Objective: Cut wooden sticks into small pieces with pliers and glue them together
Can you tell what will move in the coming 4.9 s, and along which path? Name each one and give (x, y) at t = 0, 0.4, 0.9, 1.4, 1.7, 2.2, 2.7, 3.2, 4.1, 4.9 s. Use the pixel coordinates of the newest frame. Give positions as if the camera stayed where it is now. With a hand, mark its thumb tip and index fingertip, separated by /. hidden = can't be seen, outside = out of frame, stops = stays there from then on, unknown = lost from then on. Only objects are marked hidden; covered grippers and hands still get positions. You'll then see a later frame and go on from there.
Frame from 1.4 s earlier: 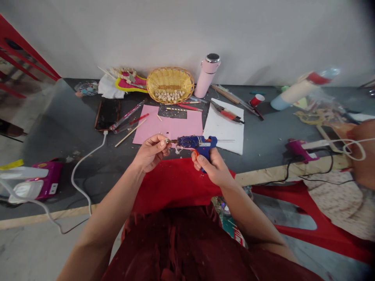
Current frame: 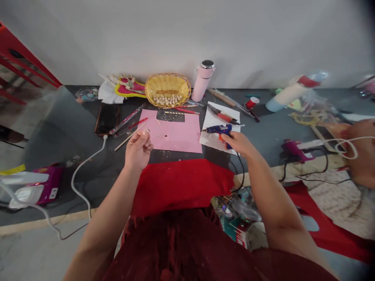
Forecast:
small glued wooden craft piece: (147, 131) (147, 132) (147, 131) (166, 141) (170, 144) (170, 144) (171, 144) stops
tiny cut wooden stick piece: hidden hidden (161, 134) (173, 140) (172, 142) hidden hidden hidden hidden hidden
left hand: (149, 133)/(146, 135) (149, 132)/(147, 135) (146, 131)/(148, 133) (167, 141)/(166, 142) (169, 144)/(169, 145) (170, 144)/(168, 146) (170, 144)/(169, 147) (171, 145)/(169, 151) (171, 145)/(171, 147) (172, 147)/(170, 150)
right hand: (222, 135)/(223, 140) (176, 135)/(172, 133) (162, 135)/(162, 136) (176, 140)/(175, 142) (174, 144)/(173, 145) (175, 143)/(174, 146) (175, 144)/(174, 145) (173, 149)/(170, 145) stops

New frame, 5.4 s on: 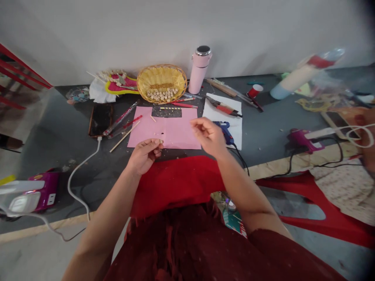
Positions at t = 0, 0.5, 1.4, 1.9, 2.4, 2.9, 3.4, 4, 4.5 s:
blue hot glue gun: (225, 129) (219, 127) (192, 139) (189, 141) (188, 143) (210, 131) (217, 127) stops
small glued wooden craft piece: (161, 143) (162, 142) (160, 140) (160, 142) (160, 141) (155, 137) (134, 130) (139, 131) (162, 141)
tiny cut wooden stick piece: hidden hidden hidden hidden hidden hidden (151, 134) (150, 132) (165, 137)
left hand: (160, 141)/(161, 144) (161, 142)/(162, 144) (159, 142)/(159, 144) (159, 143)/(160, 146) (160, 143)/(159, 145) (155, 139)/(155, 140) (136, 132)/(136, 134) (140, 133)/(140, 133) (162, 142)/(163, 142)
right hand: (194, 129)/(190, 124) (221, 133)/(225, 136) (197, 149)/(189, 152) (193, 152)/(191, 154) (193, 153)/(190, 157) (214, 137)/(207, 140) (221, 122)/(222, 124) (154, 132)/(154, 135) (170, 137)/(170, 137)

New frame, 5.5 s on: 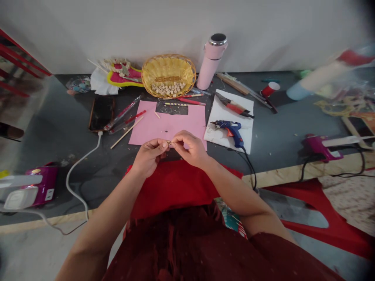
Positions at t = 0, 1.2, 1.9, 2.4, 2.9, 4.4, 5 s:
right hand: (174, 144)/(173, 146) (172, 148)/(169, 146) (171, 149)/(169, 143) (172, 147)/(169, 142) (172, 148)/(168, 144) (171, 151)/(168, 145) (170, 152)/(168, 142)

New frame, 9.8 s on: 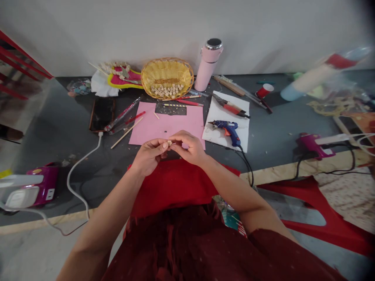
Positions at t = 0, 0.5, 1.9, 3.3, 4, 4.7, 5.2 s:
left hand: (168, 144)/(169, 144) (168, 143)/(167, 146) (168, 144)/(169, 147) (169, 144)/(169, 146) (170, 144)/(169, 138) (168, 148)/(171, 135) (171, 148)/(173, 134)
right hand: (172, 147)/(169, 140) (172, 148)/(169, 140) (172, 146)/(169, 142) (170, 149)/(167, 142) (170, 148)/(167, 141) (179, 135)/(176, 140) (178, 135)/(178, 141)

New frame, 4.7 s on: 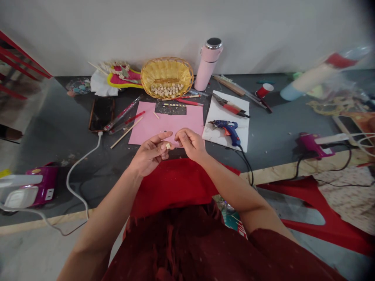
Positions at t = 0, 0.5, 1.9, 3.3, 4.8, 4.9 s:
left hand: (168, 147)/(171, 134) (171, 147)/(173, 134) (171, 144)/(173, 146) (169, 143)/(169, 144) stops
right hand: (179, 135)/(176, 140) (178, 135)/(178, 141) (175, 144)/(173, 146) (171, 146)/(167, 142) (172, 145)/(170, 141) (173, 144)/(170, 139)

